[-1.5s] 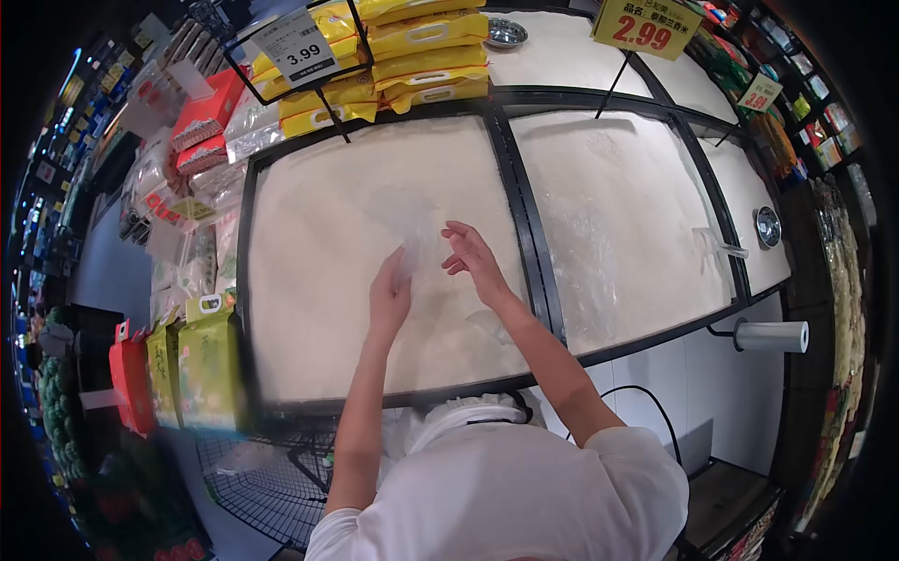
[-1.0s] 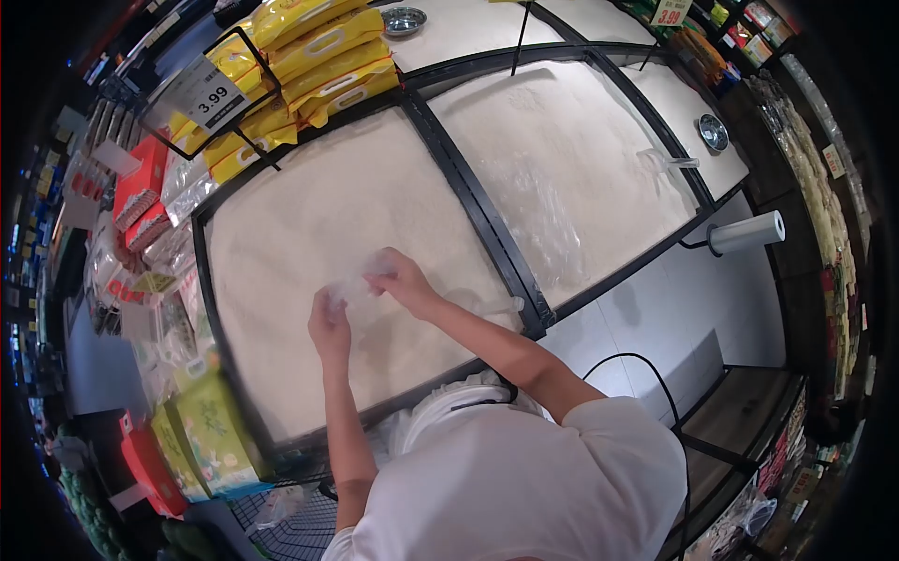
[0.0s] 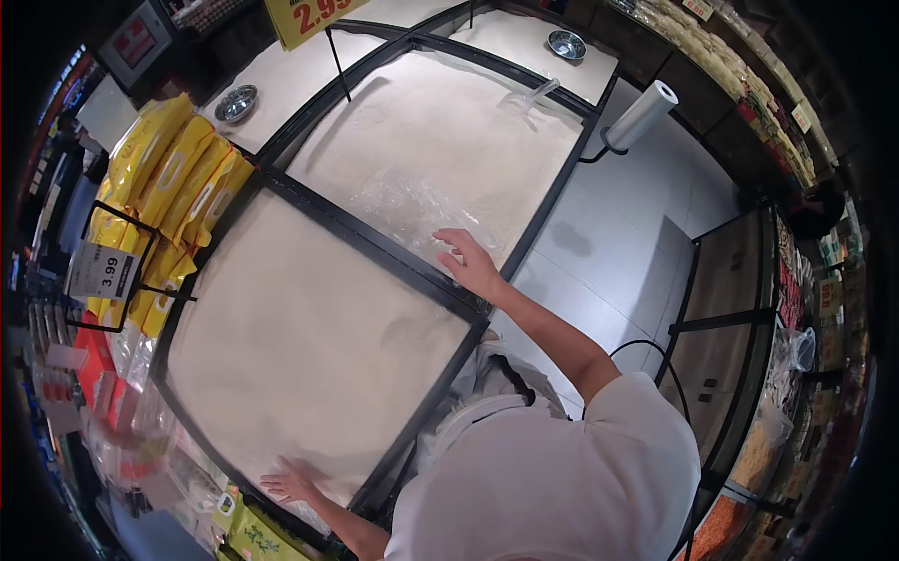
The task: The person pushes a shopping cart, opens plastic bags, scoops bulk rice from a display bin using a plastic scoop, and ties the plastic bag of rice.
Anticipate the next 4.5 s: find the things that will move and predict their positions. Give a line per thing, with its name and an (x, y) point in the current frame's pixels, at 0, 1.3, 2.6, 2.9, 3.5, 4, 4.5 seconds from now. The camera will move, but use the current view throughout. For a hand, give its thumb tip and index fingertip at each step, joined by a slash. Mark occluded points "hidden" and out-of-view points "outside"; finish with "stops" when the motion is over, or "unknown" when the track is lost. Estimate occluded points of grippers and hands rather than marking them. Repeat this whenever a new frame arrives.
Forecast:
clear plastic rice bag: (417, 213) (436, 180) (481, 131) (478, 153) (482, 159) (479, 156) (472, 157)
left hand: (280, 456)/(259, 476) (477, 178)/(471, 171) (483, 133)/(471, 134) (458, 160)/(455, 154) (442, 157)/(440, 148) (472, 164)/(451, 161) (468, 173)/(467, 156)
right hand: (440, 255)/(437, 236) (510, 172)/(495, 161) (506, 98)/(499, 99) (502, 112)/(492, 115) (499, 107)/(493, 119) (491, 104)/(487, 111) (527, 95)/(530, 87)

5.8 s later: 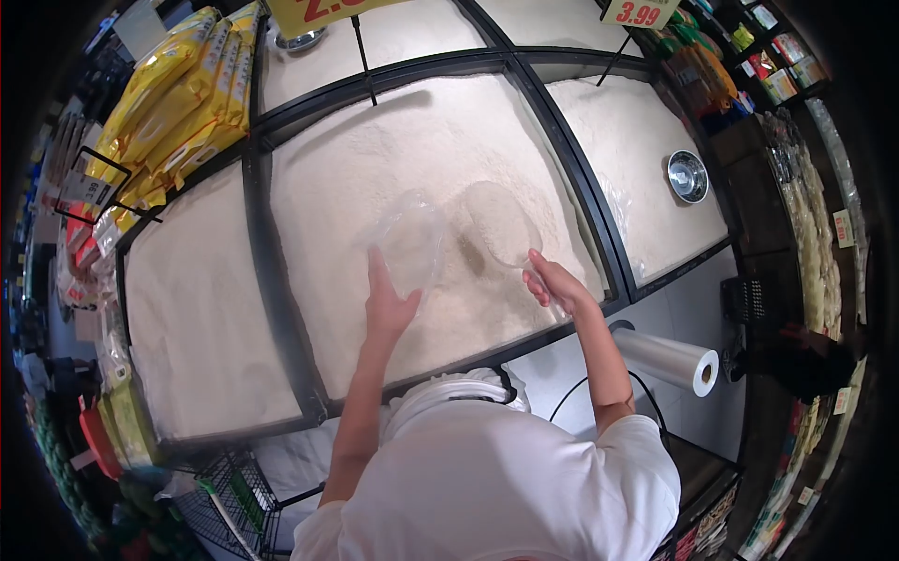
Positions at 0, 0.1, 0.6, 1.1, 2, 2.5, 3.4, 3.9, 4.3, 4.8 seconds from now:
clear plastic rice bag: (409, 243) (412, 238) (408, 250) (401, 257) (397, 254) (406, 258) (400, 262) stops
clear plastic scoop: (504, 233) (498, 231) (437, 272) (428, 258) (472, 249) (434, 271) (547, 256) (546, 253) (568, 254) (550, 234)
left hand: (417, 291)/(371, 247) (421, 287)/(375, 242) (414, 297)/(382, 248) (404, 297)/(364, 258) (399, 298)/(356, 258) (402, 296)/(360, 257) (397, 301)/(360, 265) (396, 303)/(359, 267) (394, 304)/(356, 267) (384, 300)/(344, 271)
right hand: (532, 250)/(528, 281) (526, 251)/(522, 284) (457, 280)/(461, 309) (451, 287)/(470, 274) (496, 272)/(485, 288) (458, 298)/(460, 310) (554, 286)/(560, 297) (548, 280)/(547, 289) (570, 286)/(576, 290) (547, 252)/(559, 244)

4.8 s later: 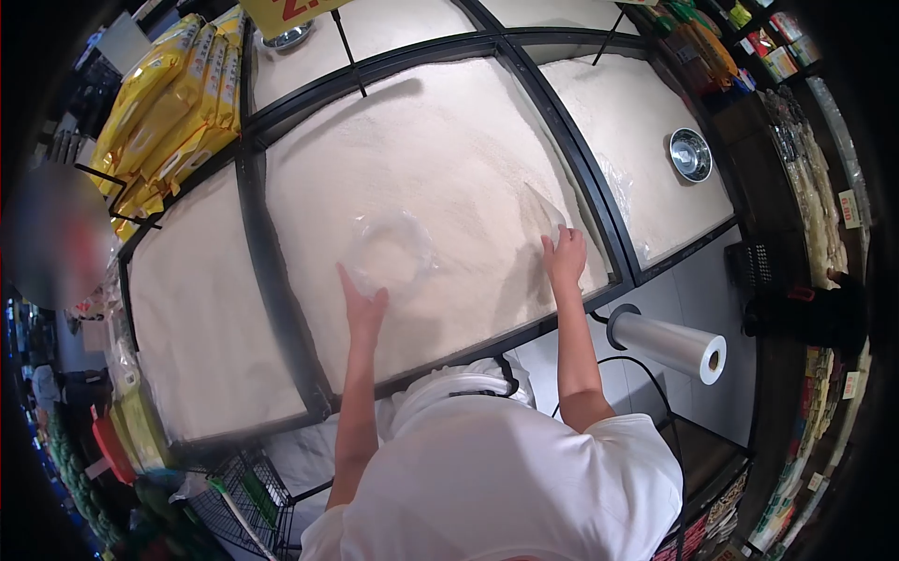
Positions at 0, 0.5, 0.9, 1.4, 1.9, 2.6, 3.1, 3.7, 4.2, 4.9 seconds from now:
clear plastic rice bag: (391, 255) (387, 255) (386, 253) (381, 253) (371, 242) (384, 254) (392, 268) (405, 287) (433, 278) (418, 308)
left hand: (380, 292)/(339, 266) (380, 286)/(353, 263) (377, 284)/(358, 251) (352, 278)/(332, 246) (329, 269)/(304, 233) (302, 279)/(297, 259) (349, 273)/(331, 234) (395, 244)/(396, 243) (499, 334)/(510, 316) (435, 321)/(424, 288)
right hand: (546, 236)/(558, 228) (412, 238)/(411, 218) (401, 245)/(401, 237) (405, 208)/(404, 208) (427, 176)/(428, 171) (458, 185)/(453, 180) (427, 209)/(423, 208) (409, 329)/(412, 233) (406, 285)/(390, 261) (387, 323)/(373, 294)

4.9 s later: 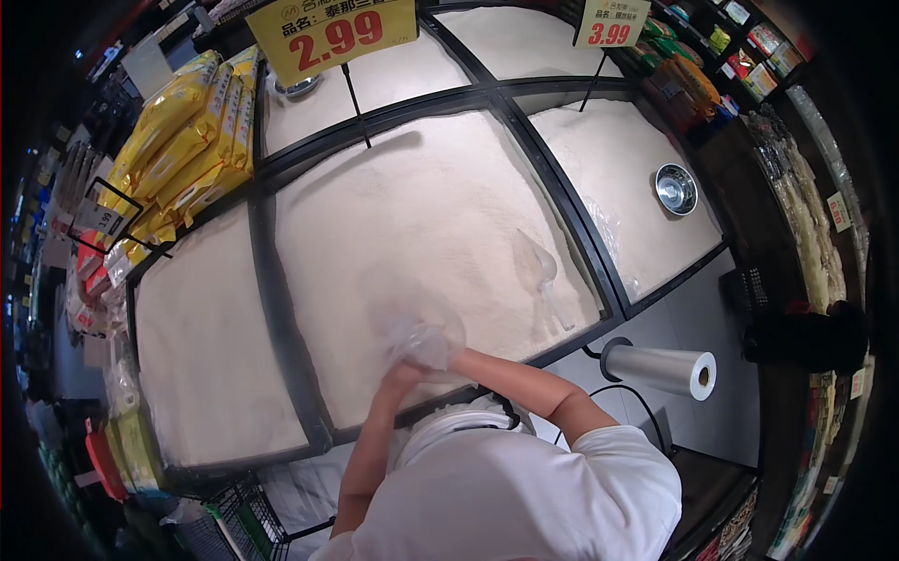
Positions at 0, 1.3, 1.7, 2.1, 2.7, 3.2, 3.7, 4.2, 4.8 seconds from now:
clear plastic rice bag: (419, 341) (411, 339) (415, 331) (410, 339) (406, 343) (400, 341) (402, 333) (400, 332) (394, 335)
left hand: (434, 355)/(424, 324) (407, 339)/(408, 324) (412, 346)/(401, 327) (408, 340)/(397, 325) (397, 317)/(394, 319) (401, 324)/(399, 319) (399, 323)/(395, 313) (393, 324)/(389, 315) (392, 324)/(388, 316)
right hand: (390, 352)/(377, 326) (404, 349)/(408, 331) (408, 331)/(413, 322) (409, 333)/(413, 327) (416, 341)/(409, 329) (406, 328)/(401, 316) (401, 318)/(404, 310) (399, 319)/(400, 310) (402, 325)/(404, 315)

